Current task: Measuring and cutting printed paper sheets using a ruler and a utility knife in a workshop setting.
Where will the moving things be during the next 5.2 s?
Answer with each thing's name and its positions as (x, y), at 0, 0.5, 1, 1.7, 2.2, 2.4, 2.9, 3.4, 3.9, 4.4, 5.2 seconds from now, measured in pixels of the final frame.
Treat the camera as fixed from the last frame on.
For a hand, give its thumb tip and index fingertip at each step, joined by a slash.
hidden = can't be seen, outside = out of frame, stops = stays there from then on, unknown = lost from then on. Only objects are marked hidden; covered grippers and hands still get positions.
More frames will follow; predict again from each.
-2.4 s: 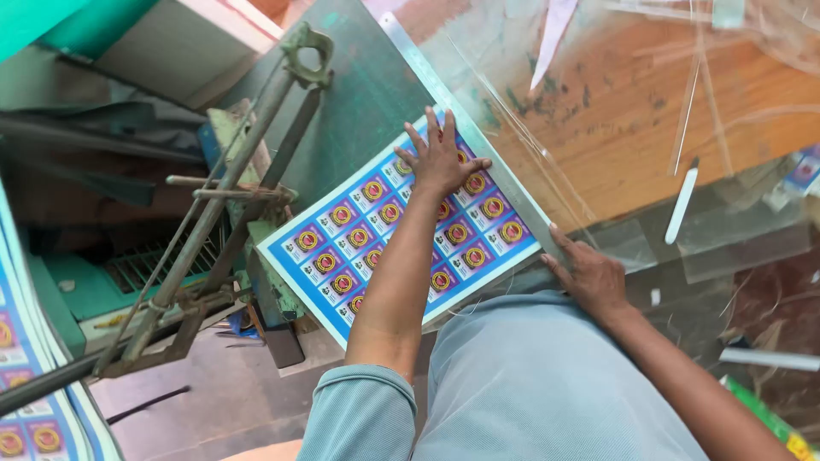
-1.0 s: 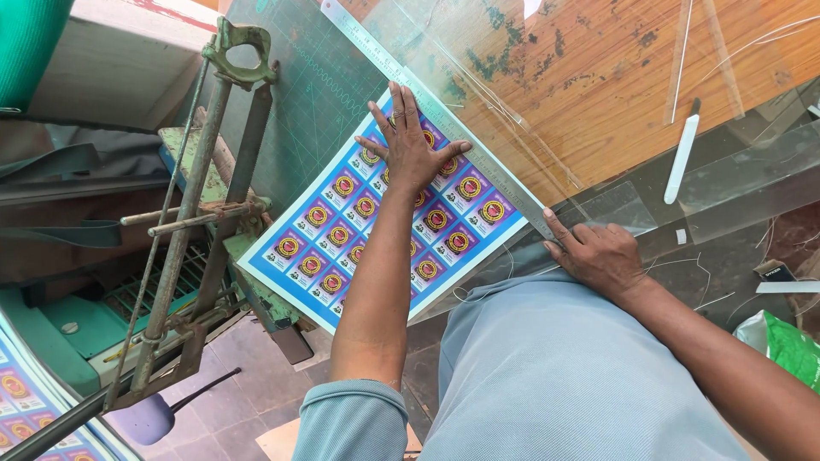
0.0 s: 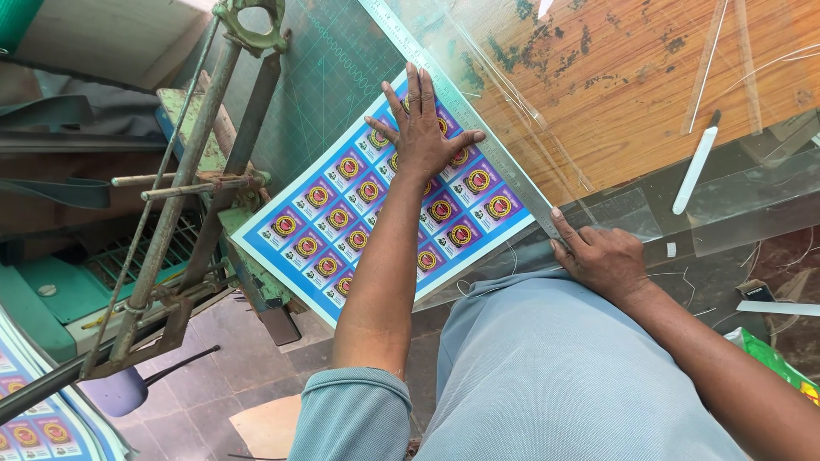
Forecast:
blue printed label sheet: (382, 205) (382, 205) (382, 205) (382, 202) (353, 241) (372, 195) (400, 257) (402, 145) (418, 161) (420, 165) (398, 168)
long steel ruler: (468, 122) (470, 123) (471, 125) (465, 114) (548, 106) (662, 79) (625, 85) (634, 68) (551, 60) (507, 73) (499, 74)
left hand: (483, 142)/(423, 76) (483, 141)/(425, 75) (489, 133)/(435, 75) (392, 126)/(349, 111) (395, 117)/(367, 116) (401, 77)/(388, 78) (371, 220)/(394, 185) (410, 45)/(396, 41) (407, 56)/(394, 48) (455, 73)/(447, 32) (519, 120)/(466, 33)
right hand: (553, 246)/(553, 211) (553, 245)/(550, 210) (553, 246)/(549, 210) (567, 230)/(584, 220) (636, 231)/(642, 226) (709, 245)/(720, 239) (676, 259)/(689, 230) (669, 229)/(693, 220) (611, 213)/(635, 184) (570, 224)/(582, 187) (572, 226)/(574, 188)

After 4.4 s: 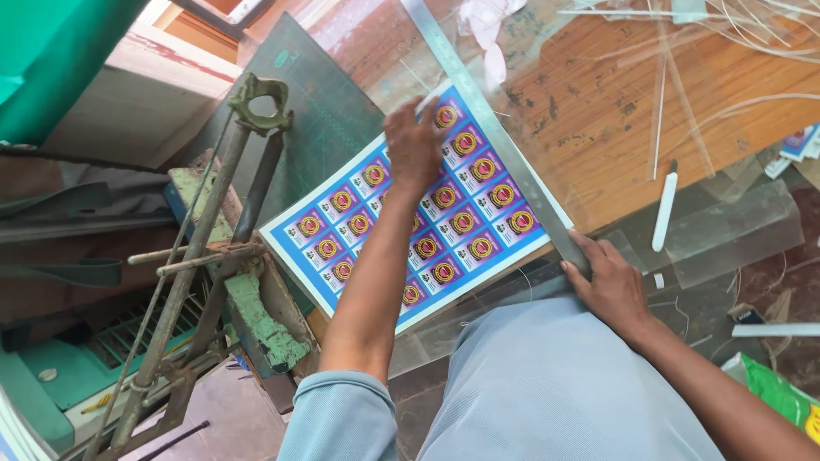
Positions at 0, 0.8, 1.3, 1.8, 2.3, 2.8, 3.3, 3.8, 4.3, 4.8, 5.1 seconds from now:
blue printed label sheet: (416, 215) (394, 219) stops
long steel ruler: (493, 132) (483, 133) (481, 130) (481, 133) (479, 129) (491, 149) (499, 151) (490, 155) stops
white utility knife: (665, 207) (665, 207) (665, 207) (665, 207) (665, 207) (665, 207) (613, 166) (444, 78) (442, 87) (477, 127) (557, 236)
left hand: (444, 132)/(434, 97) (506, 170)/(452, 98) (507, 172)/(452, 98) (507, 172)/(453, 98) (509, 171)/(456, 106) (511, 182)/(456, 104) (511, 182)/(451, 101) (505, 183)/(449, 106) (502, 186)/(453, 111) (496, 173)/(445, 106) (506, 179)/(449, 98)
right hand: (566, 264)/(573, 228) (568, 266)/(565, 229) (568, 269)/(565, 231) (567, 269)/(565, 233) (566, 264)/(563, 228) (635, 214)/(668, 194) (628, 181)/(633, 172) (462, 100)/(453, 65) (454, 106)/(445, 76) (489, 146)/(474, 118) (561, 249)/(550, 215)

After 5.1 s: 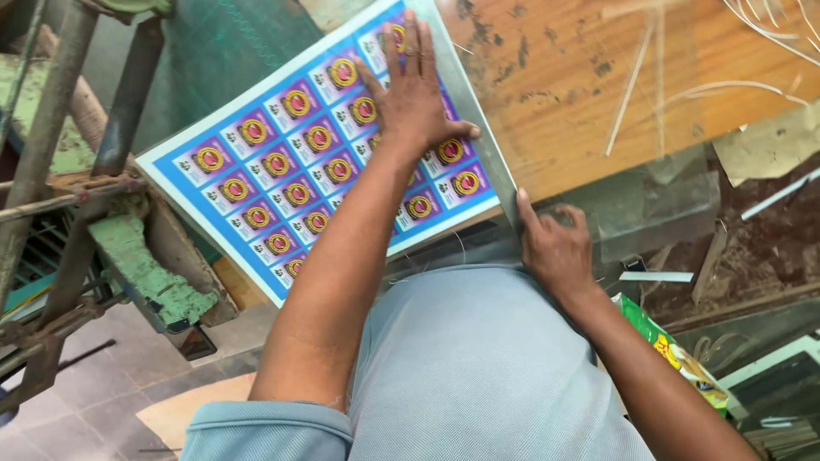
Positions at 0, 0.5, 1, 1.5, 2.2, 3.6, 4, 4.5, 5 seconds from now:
long steel ruler: (470, 113) (470, 113) (447, 85) (463, 82) (441, 59) stops
white utility knife: (523, 211) (553, 240) (608, 202) stops
left hand: (475, 138)/(417, 21) (472, 140)/(424, 37) (315, 201)/(266, 180) (306, 203)/(261, 178) (308, 201)/(268, 176) (314, 191)/(274, 165) (301, 177)/(255, 149) (505, 102)/(468, 79) outside/(612, 12)
right hand: (524, 225)/(519, 188) (550, 250)/(551, 218) (530, 195)/(558, 160) (526, 168)/(539, 170) unknown

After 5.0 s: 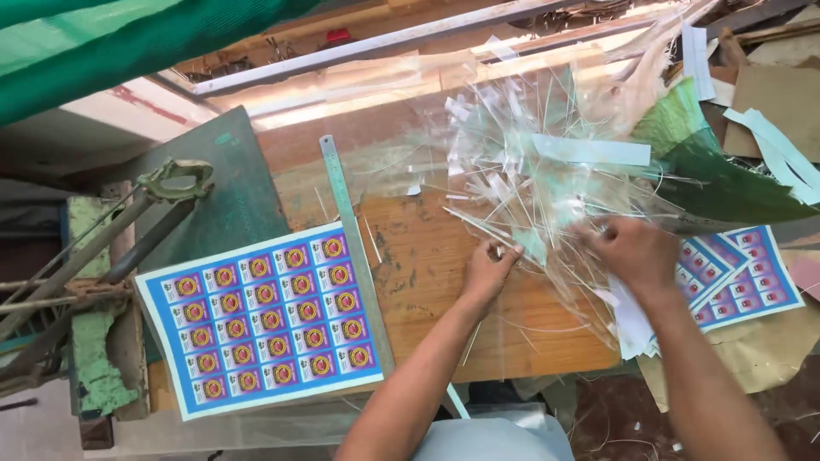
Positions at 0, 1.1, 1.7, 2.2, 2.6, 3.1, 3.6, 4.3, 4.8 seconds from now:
bunch of clear plastic trimmings: (551, 179) (537, 166) (531, 177) (554, 182) (582, 178) (655, 115) (766, 20) (571, 201) (579, 144)
left hand: (520, 252)/(506, 254) (550, 197)/(532, 204) (488, 212)/(496, 217) (467, 273)/(445, 243) (466, 266)/(436, 238) (469, 264)/(440, 232) (469, 265)/(440, 235) (472, 264)/(437, 232) (465, 261)/(436, 231)
right hand: (570, 236)/(592, 226) (561, 129)/(595, 115) (507, 226)/(549, 167) (541, 230)/(556, 178) (576, 199)/(588, 176) unknown

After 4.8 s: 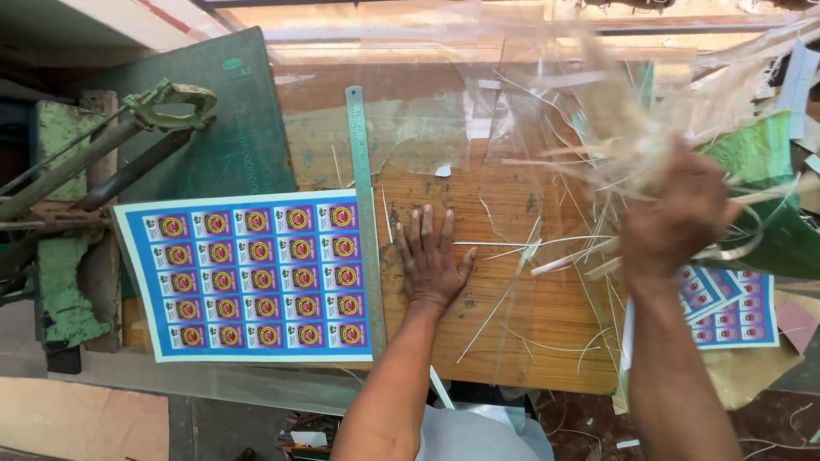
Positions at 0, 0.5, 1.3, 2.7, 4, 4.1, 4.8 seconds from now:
blue printed label sheet: (254, 279) (254, 279) (254, 279) (176, 325) (262, 278) (286, 271) (265, 289)
long steel ruler: (366, 224) (366, 224) (366, 224) (400, 246) (431, 216) (413, 212) (353, 227)
bunch of clear plastic trimmings: (634, 141) outside (596, 173) stops
left hand: (474, 247)/(447, 210) (475, 245)/(450, 208) (470, 242)/(440, 204) (54, 354)/(48, 363) (338, 374)/(345, 367) (355, 375)/(368, 374) (301, 349)/(289, 328)
right hand: (680, 156)/(699, 132) (712, 161)/(713, 153) (525, 249)/(540, 249) (431, 386)/(440, 382) (454, 387)/(470, 379) (447, 382)/(464, 372) (384, 385)/(401, 355)

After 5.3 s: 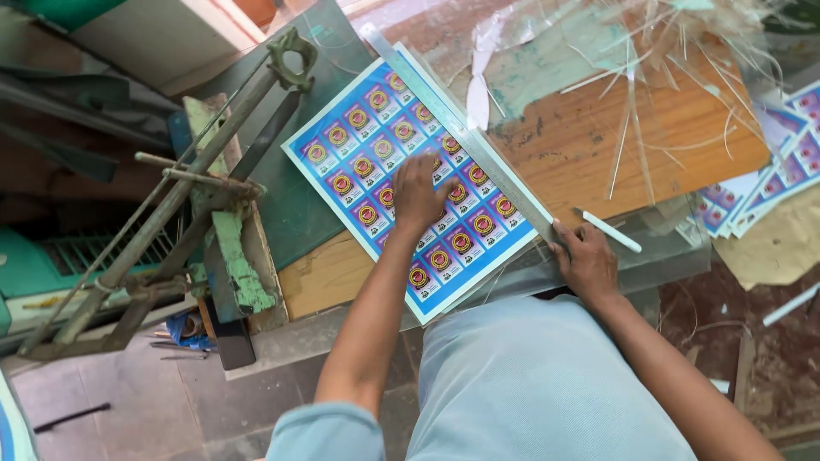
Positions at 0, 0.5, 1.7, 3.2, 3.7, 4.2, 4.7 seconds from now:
blue printed label sheet: (416, 190) (416, 190) (434, 165) (443, 160) stops
long steel ruler: (468, 138) (470, 141) (478, 131) (488, 124) stops
left hand: (456, 181)/(434, 152) (469, 147)/(425, 100) (353, 163)/(334, 164) (495, 129)/(451, 66) (495, 132)/(451, 66) (494, 131)/(454, 65) (493, 131)/(447, 63)
right hand: (551, 247)/(554, 223) (555, 251)/(555, 228) (550, 239)/(557, 221) (568, 236)/(573, 214) stops

